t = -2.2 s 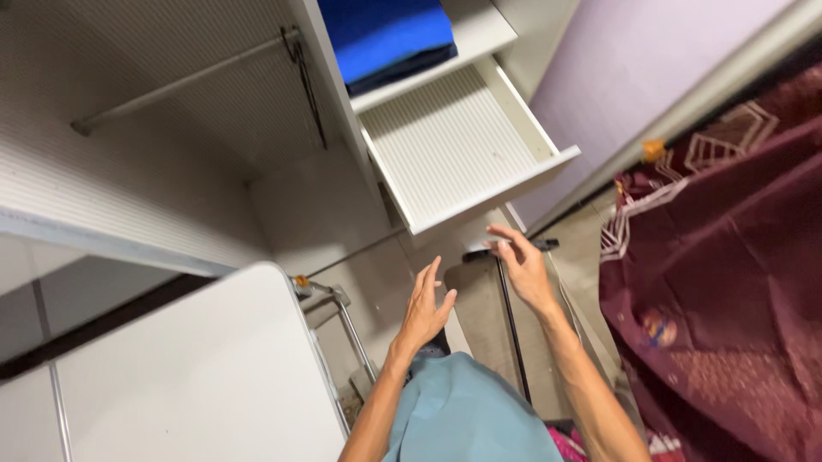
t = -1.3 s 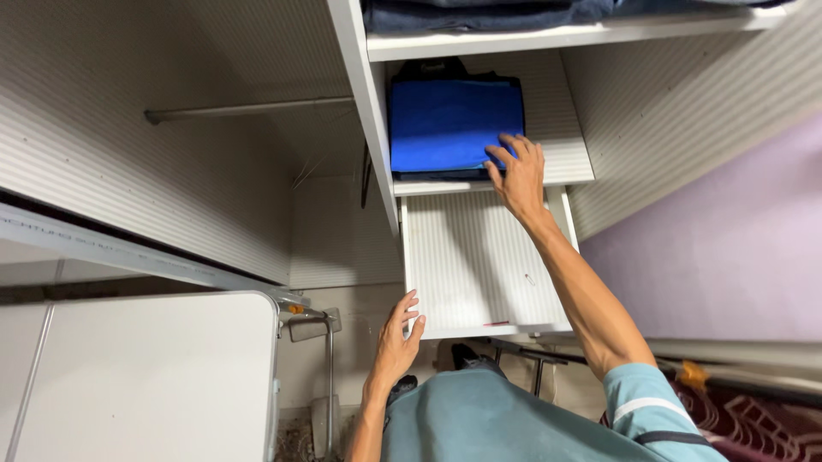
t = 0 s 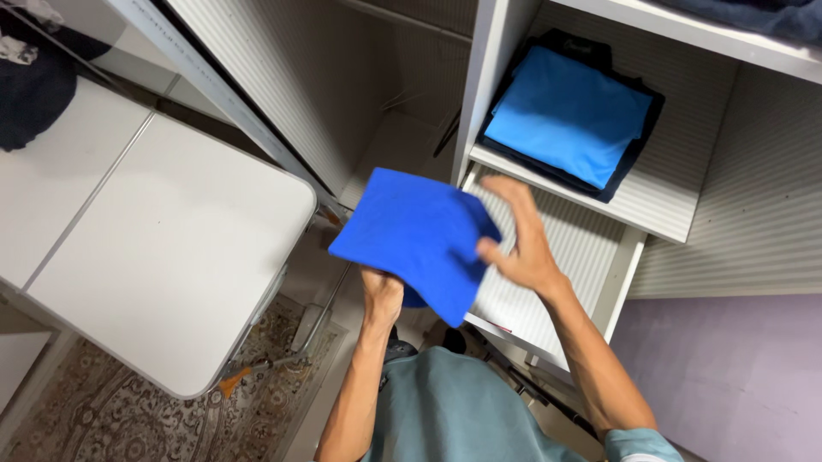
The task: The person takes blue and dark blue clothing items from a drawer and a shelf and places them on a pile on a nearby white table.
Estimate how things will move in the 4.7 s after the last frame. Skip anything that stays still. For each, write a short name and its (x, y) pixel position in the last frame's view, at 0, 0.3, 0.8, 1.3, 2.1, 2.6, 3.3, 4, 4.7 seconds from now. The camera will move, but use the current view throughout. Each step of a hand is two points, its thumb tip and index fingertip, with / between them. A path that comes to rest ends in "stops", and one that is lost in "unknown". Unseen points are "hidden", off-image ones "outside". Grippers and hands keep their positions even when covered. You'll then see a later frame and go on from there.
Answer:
royal blue shirt: (414, 237) (396, 261) (474, 209) (365, 274) (256, 290) (311, 321) (188, 399) outside outside
left hand: (406, 256)/(404, 255) (410, 259)/(352, 213) (373, 277)/(377, 259) (288, 282)/(310, 258) (173, 361)/(163, 345) (285, 329)/(268, 320) (140, 432)/(153, 409) outside outside
right hand: (469, 237)/(483, 182) (437, 257)/(433, 242) (518, 166)/(500, 143) (409, 211)/(413, 166) (377, 256)/(361, 249) (273, 290)/(274, 288) (197, 351)/(219, 362) outside outside

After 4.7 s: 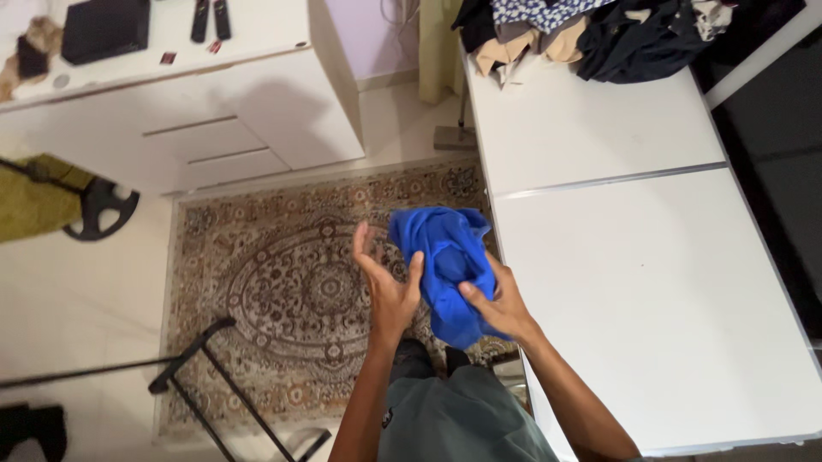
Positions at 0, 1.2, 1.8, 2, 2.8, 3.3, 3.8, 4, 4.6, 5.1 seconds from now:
royal blue shirt: (447, 267) (546, 25) outside outside outside outside outside outside hidden hidden
left hand: (419, 255)/(370, 225) (454, 71)/(468, 60) outside outside outside outside (492, 150)/(530, 147) (474, 222)/(516, 222) (447, 424)/(497, 442) outside
right hand: (460, 286)/(463, 244) outside outside outside (592, 13)/(588, 20) (526, 101)/(524, 105) (470, 239)/(480, 241) (445, 301)/(462, 306) outside outside

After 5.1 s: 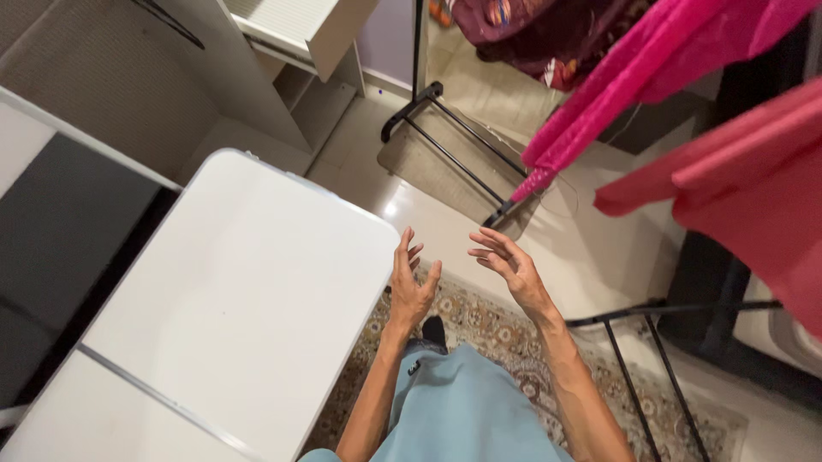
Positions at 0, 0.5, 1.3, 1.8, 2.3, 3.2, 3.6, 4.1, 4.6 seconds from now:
left hand: (439, 263)/(407, 229) (427, 147)/(391, 122) outside outside outside outside outside outside outside
right hand: (490, 256)/(483, 230) (467, 131)/(458, 113) outside outside outside outside outside outside outside

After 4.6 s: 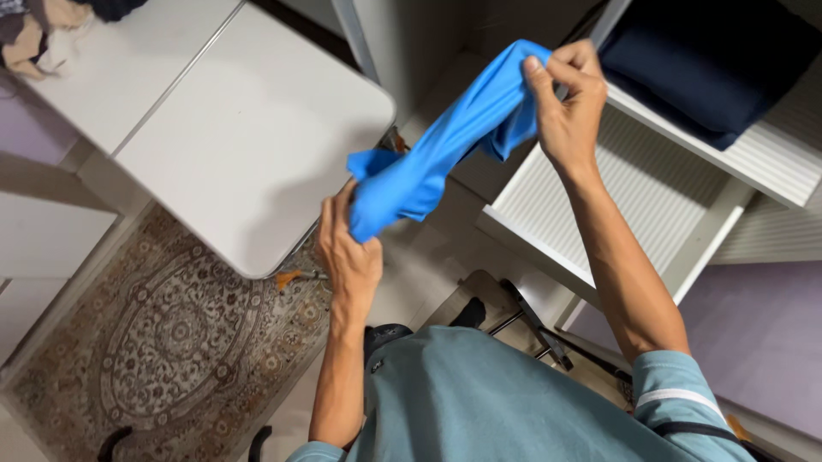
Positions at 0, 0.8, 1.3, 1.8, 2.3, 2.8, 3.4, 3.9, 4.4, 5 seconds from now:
light blue and yellow shirt: (443, 144) (288, 262) (122, 243) (9, 231) outside outside outside outside outside outside
left hand: (358, 210)/(352, 179) (230, 259)/(267, 256) outside/(26, 295) outside outside outside outside outside outside outside
right hand: (527, 62)/(528, 69) (312, 242)/(305, 235) (126, 161)/(102, 158) outside outside outside outside outside outside outside

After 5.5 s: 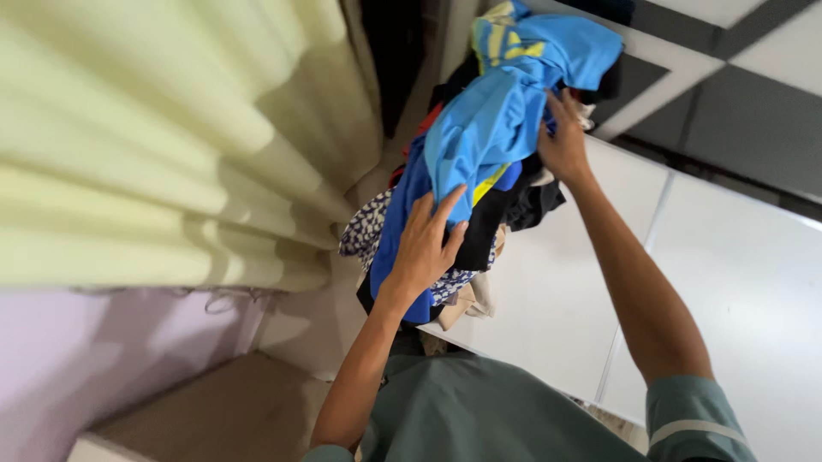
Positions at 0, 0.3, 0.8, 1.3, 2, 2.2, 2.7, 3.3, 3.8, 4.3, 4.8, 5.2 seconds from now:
light blue and yellow shirt: (501, 109) (499, 112) (490, 146) (490, 146) hidden hidden hidden hidden hidden hidden hidden hidden
left hand: (464, 225)/(460, 187) (472, 236)/(464, 192) (535, 360)/(546, 338) outside outside outside outside outside outside outside outside outside
right hand: (539, 122)/(547, 91) (545, 165)/(550, 147) (601, 344)/(597, 323) outside outside outside outside outside outside outside outside outside

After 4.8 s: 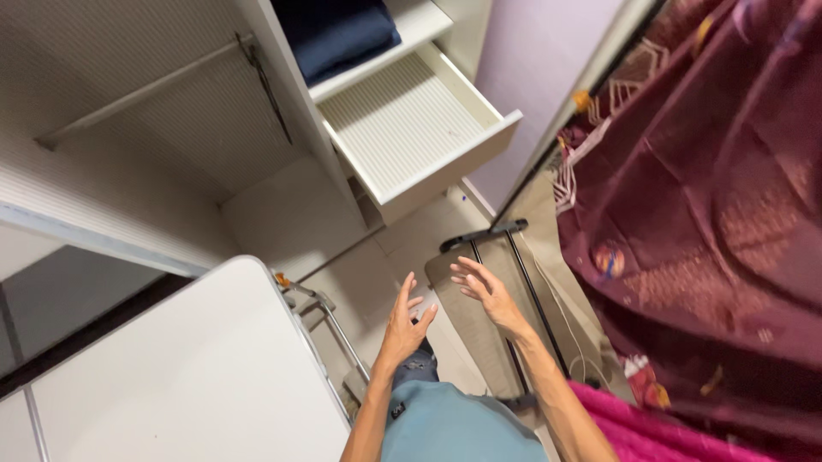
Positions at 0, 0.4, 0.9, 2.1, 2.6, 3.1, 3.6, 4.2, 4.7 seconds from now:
navy blue trousers: (337, 35) (337, 35) (337, 35) (366, 101) (384, 167) (359, 148) (353, 177) (336, 280) (418, 366)
left hand: (435, 307)/(410, 272) (399, 196)/(374, 169) (381, 134)/(354, 118) (332, 62)/(340, 65) (348, 114)/(345, 107) (335, 141)/(316, 149) (314, 297)/(305, 296) (355, 268)/(304, 326) (394, 426)/(384, 434)
right hand: (470, 278)/(461, 260) (426, 156)/(419, 149) (395, 69)/(392, 64) (394, 13)/(395, 11) (399, 61)/(386, 92) (357, 94)/(339, 104) (328, 110)/(312, 123) (279, 251)/(272, 266) (328, 339)/(344, 375)

